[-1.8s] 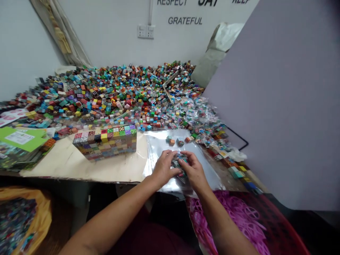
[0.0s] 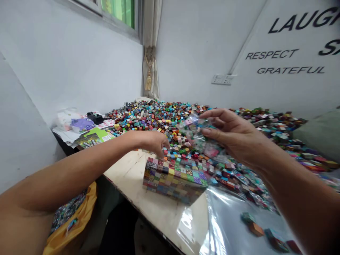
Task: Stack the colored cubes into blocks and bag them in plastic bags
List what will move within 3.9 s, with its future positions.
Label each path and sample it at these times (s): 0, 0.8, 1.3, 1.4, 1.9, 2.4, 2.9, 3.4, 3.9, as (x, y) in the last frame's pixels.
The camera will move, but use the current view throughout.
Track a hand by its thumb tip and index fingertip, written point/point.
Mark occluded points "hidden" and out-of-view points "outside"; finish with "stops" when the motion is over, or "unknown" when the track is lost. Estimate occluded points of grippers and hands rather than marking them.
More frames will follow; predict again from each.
bunch of small clear packets of toy pieces: (198, 135) (162, 152) (152, 161) (151, 162) (153, 162) (153, 161) (153, 162) (153, 162) (157, 162)
left hand: (161, 158)/(168, 155) (156, 151)/(154, 153) (153, 176)/(150, 150) (156, 176)/(154, 153) (159, 175)/(155, 149) (160, 173)/(155, 152) (149, 151)/(152, 154) (164, 178)/(160, 158) (166, 173)/(161, 159)
right hand: (199, 129)/(199, 120) (160, 155)/(151, 149) (154, 160)/(151, 153) (154, 164)/(150, 158) (157, 163)/(158, 157) (159, 167)/(153, 162) (157, 168)/(147, 169) (162, 170)/(149, 173) (164, 172)/(154, 175)

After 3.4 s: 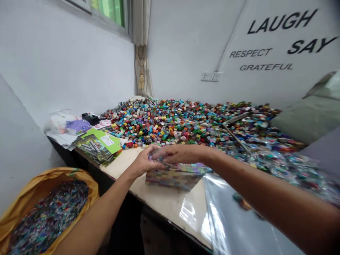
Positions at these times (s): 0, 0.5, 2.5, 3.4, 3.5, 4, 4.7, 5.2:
bunch of small clear packets of toy pieces: (156, 155) (160, 155) (173, 157) (167, 159) stops
block of colored cubes in a clear plastic bag: (174, 174) (175, 175) (185, 172) (180, 171) stops
bunch of small clear packets of toy pieces: hidden hidden (307, 213) (245, 216) (242, 210) (242, 210) (243, 213) (240, 205)
left hand: (167, 168)/(162, 151) (169, 164)/(163, 152) (184, 164)/(170, 145) (174, 161)/(166, 145) stops
right hand: (165, 162)/(153, 166) (167, 163)/(158, 167) (310, 224)/(307, 216) (237, 221)/(232, 197) (240, 191)/(237, 179) (249, 180)/(243, 178) (240, 204)/(240, 207) (242, 191)/(243, 194)

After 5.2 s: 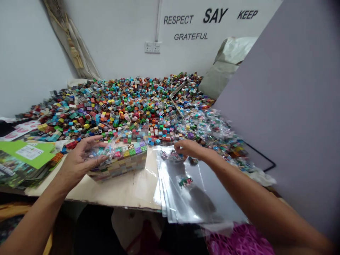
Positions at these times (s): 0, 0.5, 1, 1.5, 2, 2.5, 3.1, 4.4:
bunch of small clear packets of toy pieces: (177, 163) (176, 162) (172, 158) (169, 156) (170, 154) (161, 163) (159, 165) (184, 181)
right hand: (179, 151)/(179, 153) (180, 151)/(181, 151) (175, 154)/(174, 149) (169, 154)/(169, 147) (171, 153)/(172, 149) (160, 166)/(159, 160) (157, 168)/(156, 158) (185, 186)/(181, 179)

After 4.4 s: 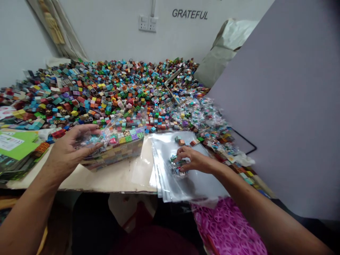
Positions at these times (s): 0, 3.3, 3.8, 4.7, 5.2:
block of colored cubes in a clear plastic bag: (114, 147) (104, 153) (105, 153) stops
bunch of small clear packets of toy pieces: (178, 166) (161, 156) (141, 149) (92, 92) (112, 122)
left hand: (101, 142)/(97, 127) (99, 145)/(80, 113) (96, 144)/(80, 113) (96, 145)/(101, 125) (96, 146)/(89, 116)
right hand: (180, 170)/(176, 164) (153, 157)/(138, 149) (142, 147)/(124, 145) (99, 102)/(90, 81) (119, 127)/(109, 122)

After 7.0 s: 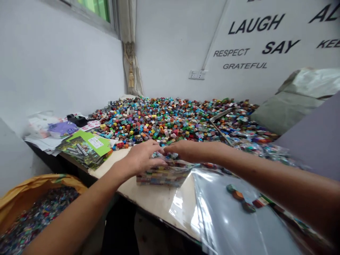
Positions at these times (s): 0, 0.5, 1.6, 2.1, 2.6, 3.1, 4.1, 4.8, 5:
block of colored cubes in a clear plastic bag: (162, 172) (167, 172) (168, 172) (169, 172) (169, 170) (169, 171) (165, 170) (169, 171) (171, 172)
left hand: (165, 161)/(165, 155) (163, 156)/(163, 151) (168, 160)/(173, 155) (172, 159)/(169, 157) (163, 156)/(159, 157) (164, 153)/(159, 158) (163, 152)/(163, 156) (165, 153)/(165, 157) (166, 153)/(164, 155)

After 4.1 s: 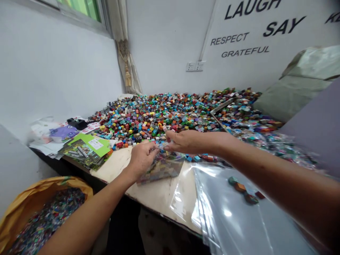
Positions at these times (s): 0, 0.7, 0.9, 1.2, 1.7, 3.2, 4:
block of colored cubes in a clear plastic bag: (161, 166) (165, 167) (166, 168) (167, 167) (170, 164) (162, 164) (163, 166)
single small clear packet of toy pieces: hidden hidden hidden hidden (227, 151) (168, 144) (165, 148)

